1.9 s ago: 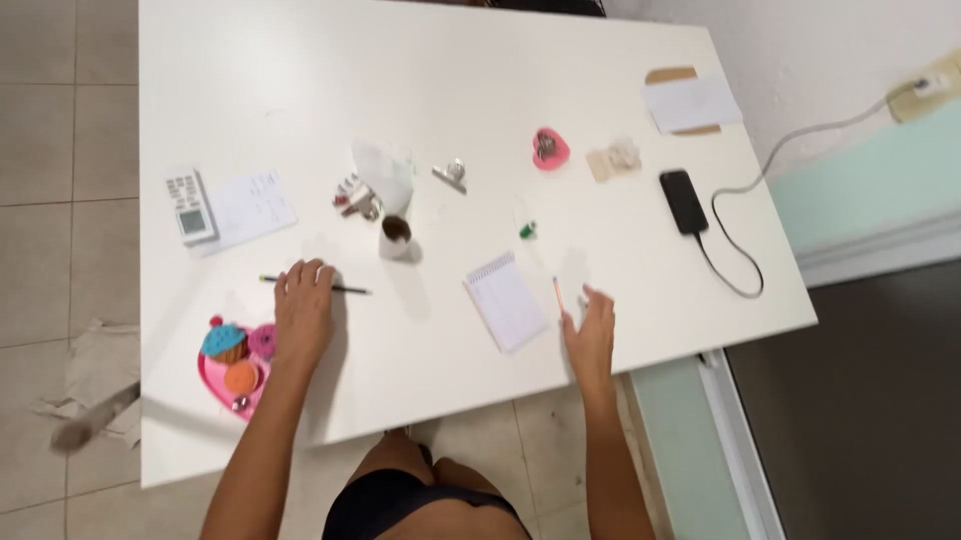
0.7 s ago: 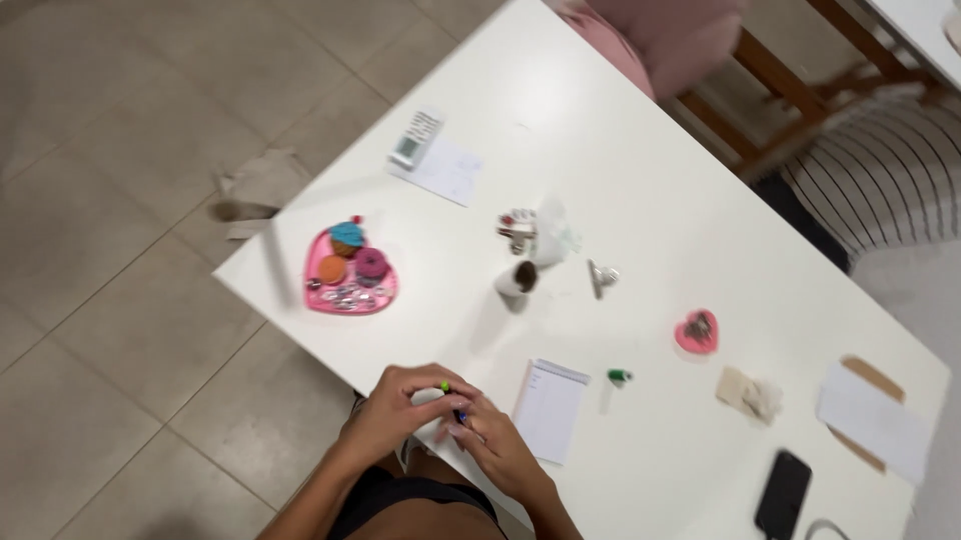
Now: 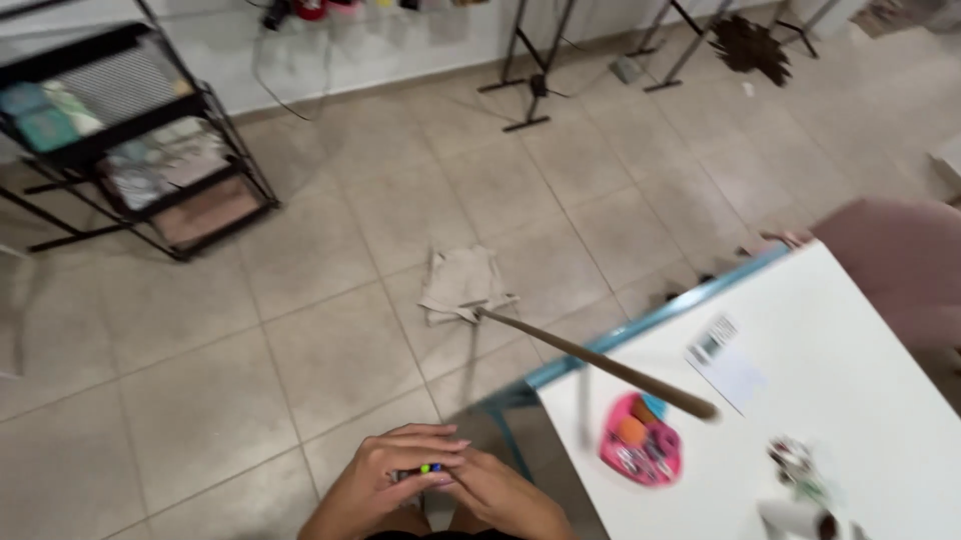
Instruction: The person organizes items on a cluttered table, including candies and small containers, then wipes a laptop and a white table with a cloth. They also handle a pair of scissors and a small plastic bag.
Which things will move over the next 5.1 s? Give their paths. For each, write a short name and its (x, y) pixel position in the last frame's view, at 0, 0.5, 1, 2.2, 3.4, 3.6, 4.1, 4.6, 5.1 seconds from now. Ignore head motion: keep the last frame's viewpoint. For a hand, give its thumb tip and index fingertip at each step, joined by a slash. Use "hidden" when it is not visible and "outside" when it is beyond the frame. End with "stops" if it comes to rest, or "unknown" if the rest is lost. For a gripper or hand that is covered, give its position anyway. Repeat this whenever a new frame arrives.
black pencil with green cap: (422, 469) (402, 253) outside outside outside stops
left hand: (452, 476)/(470, 458) (398, 244)/(415, 210) (303, 74)/(285, 46) (418, 0)/outside outside outside outside outside outside
right hand: (441, 487)/(430, 471) (397, 260)/(402, 268) outside outside outside outside outside outside outside

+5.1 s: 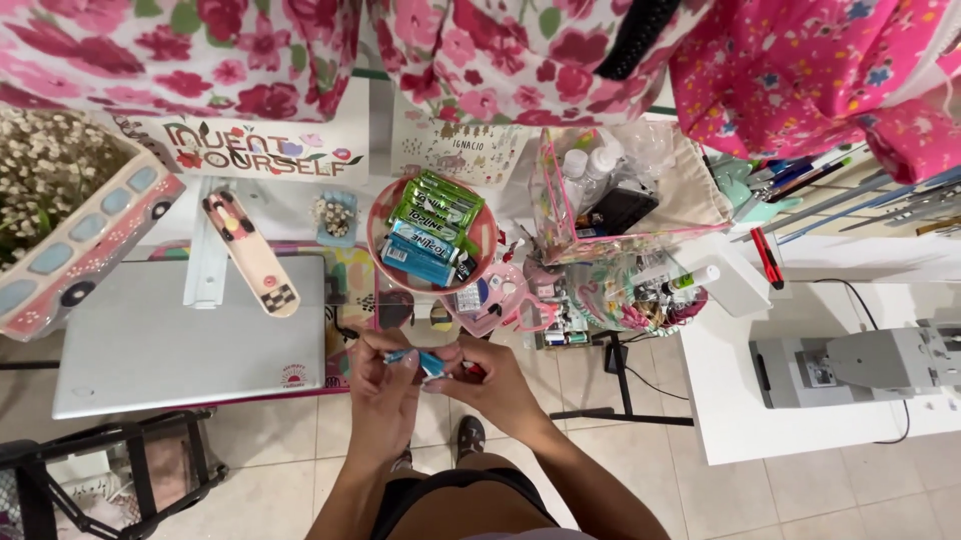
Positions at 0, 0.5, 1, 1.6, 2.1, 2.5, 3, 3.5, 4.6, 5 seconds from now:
red Topline gum pack: (470, 370) (531, 310) (497, 269) hidden hidden hidden hidden hidden hidden hidden
small blue gum pack: (417, 361) (417, 275) hidden hidden hidden hidden hidden hidden hidden hidden
left hand: (412, 355)/(401, 358) (426, 273)/(408, 294) (403, 270)/(414, 238) (394, 244)/(414, 215) (395, 254)/(417, 219) (391, 254)/(413, 226) (386, 255)/(409, 229) (387, 247)/(413, 218) (391, 237)/(419, 209) (397, 246)/(423, 219)
right hand: (426, 387)/(431, 363) (507, 304)/(505, 294) (474, 275)/(478, 264) (465, 277)/(470, 257) (477, 251)/(477, 241) (482, 256)/(479, 239) (480, 257)/(476, 241) (465, 250)/(465, 237) (478, 256)/(473, 240) (481, 259)/(480, 241)

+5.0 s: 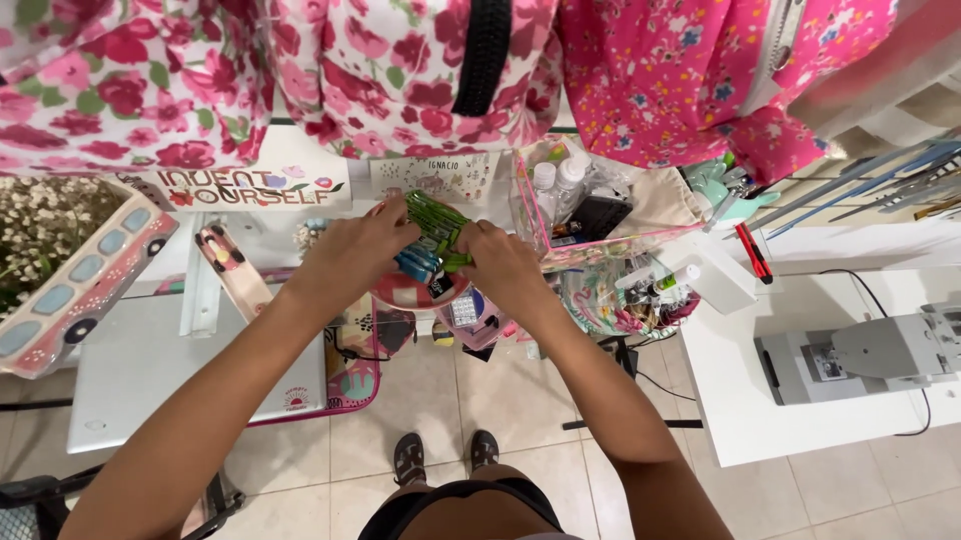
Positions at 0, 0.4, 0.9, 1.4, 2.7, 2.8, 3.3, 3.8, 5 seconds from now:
small blue gum pack: hidden hidden hidden hidden hidden hidden (439, 375) (468, 415) (520, 286)
stack of blue gum packs: (419, 261) (412, 256) (411, 245) (389, 239) (399, 254) stops
left hand: (384, 266)/(407, 239) (372, 252)/(392, 235) (362, 265)/(380, 258) (354, 285)/(374, 265) (424, 335)/(433, 319) (434, 349)/(441, 333) (445, 338)/(456, 340) (462, 361)/(489, 366) (544, 274)/(519, 231)
right hand: (469, 273)/(467, 256) (461, 272)/(465, 260) (432, 281)/(437, 264) (399, 292)/(391, 258) (495, 295)/(484, 229) (480, 278)/(487, 220) (493, 293)/(485, 275) (484, 398)/(469, 389) (686, 245)/(713, 208)

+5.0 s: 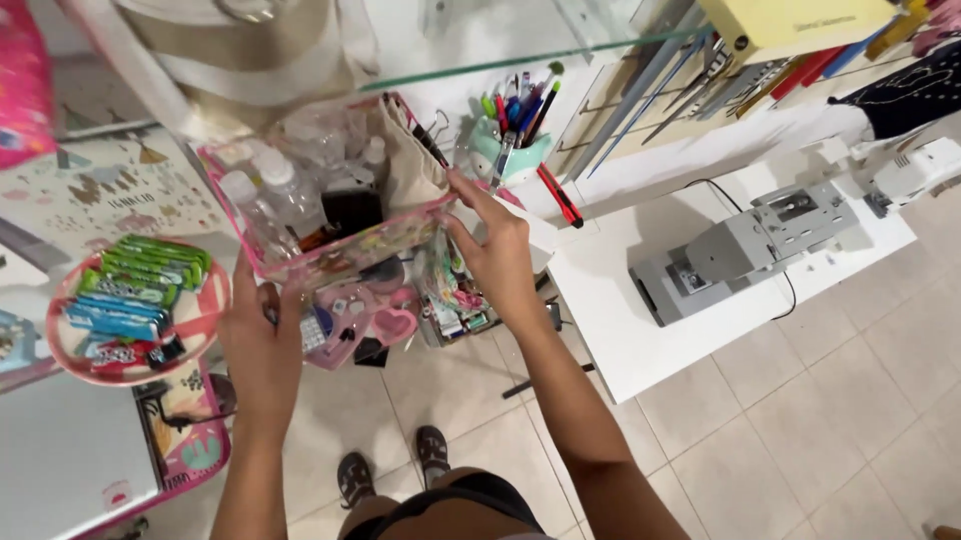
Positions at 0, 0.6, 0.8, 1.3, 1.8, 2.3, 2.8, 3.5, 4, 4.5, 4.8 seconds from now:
small blue gum pack: (270, 312) (270, 351) (270, 365) (270, 398) hidden hidden hidden hidden hidden hidden (211, 346)
flat white box: (529, 237) (494, 222) (502, 224) (504, 220) (495, 221) stops
green glue stick with white cap: (467, 251) (467, 251) (467, 251) (467, 251) (463, 253) (382, 275) stops
small clear bottle with white cap: hidden hidden hidden hidden hidden hidden hidden hidden (443, 257) (423, 264) (424, 264)
left hand: (298, 291)/(250, 251) (253, 260)/(224, 212) (232, 301)/(199, 261) (298, 356)/(275, 326) (368, 387)/(377, 360) (309, 411)/(321, 382) (316, 403)/(331, 378) (381, 299)/(363, 275) (382, 298)/(362, 280) (385, 308)/(361, 280) (264, 294)/(191, 267)
right hand: (439, 218)/(447, 171) (522, 202)/(522, 170) (514, 252)/(540, 196) (514, 254)/(533, 204) (446, 273)/(480, 277) (368, 291)/(392, 274) (369, 302)/(387, 271) (393, 291)/(399, 279) (438, 279)/(444, 264) (419, 275)/(426, 265) (419, 280)/(429, 267)

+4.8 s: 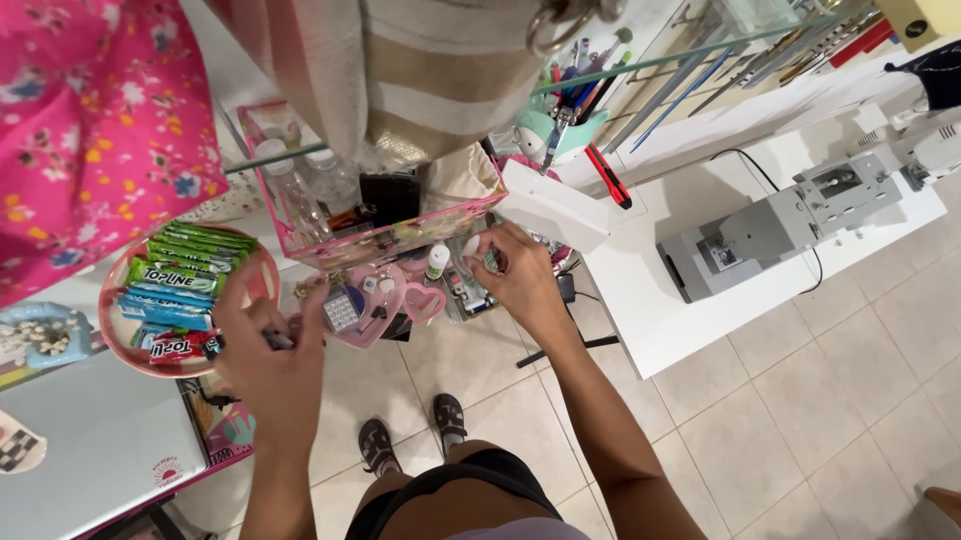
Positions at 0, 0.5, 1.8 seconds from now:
small blue gum pack: (279, 341) (289, 331) (402, 479)
left hand: (326, 286)/(255, 260) (324, 293)/(254, 248) (390, 436)/(406, 427)
right hand: (469, 265)/(480, 252) (500, 258)/(498, 234) (476, 352)/(479, 317)

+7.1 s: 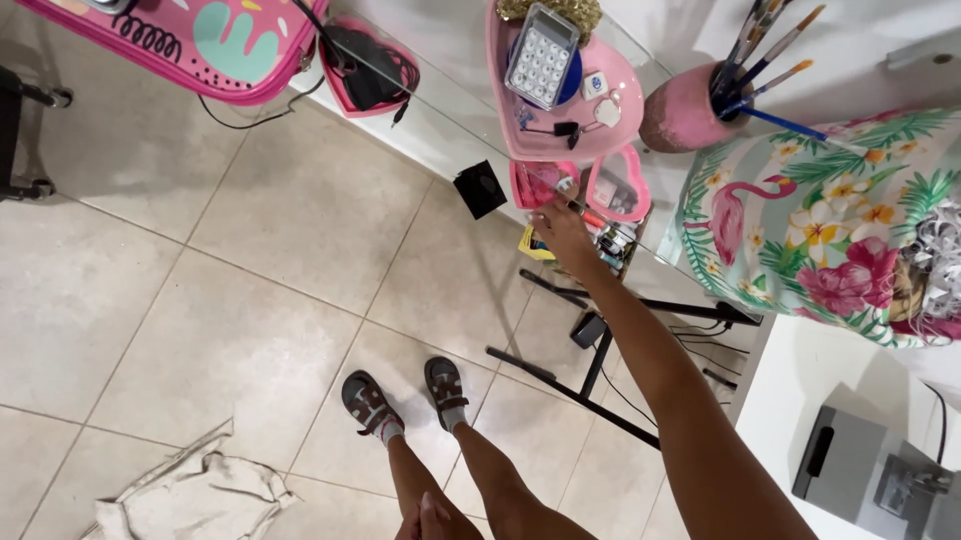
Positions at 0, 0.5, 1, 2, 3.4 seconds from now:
right hand: (529, 220)/(532, 215) (523, 212)/(522, 207) (467, 219)/(452, 187) outside unknown

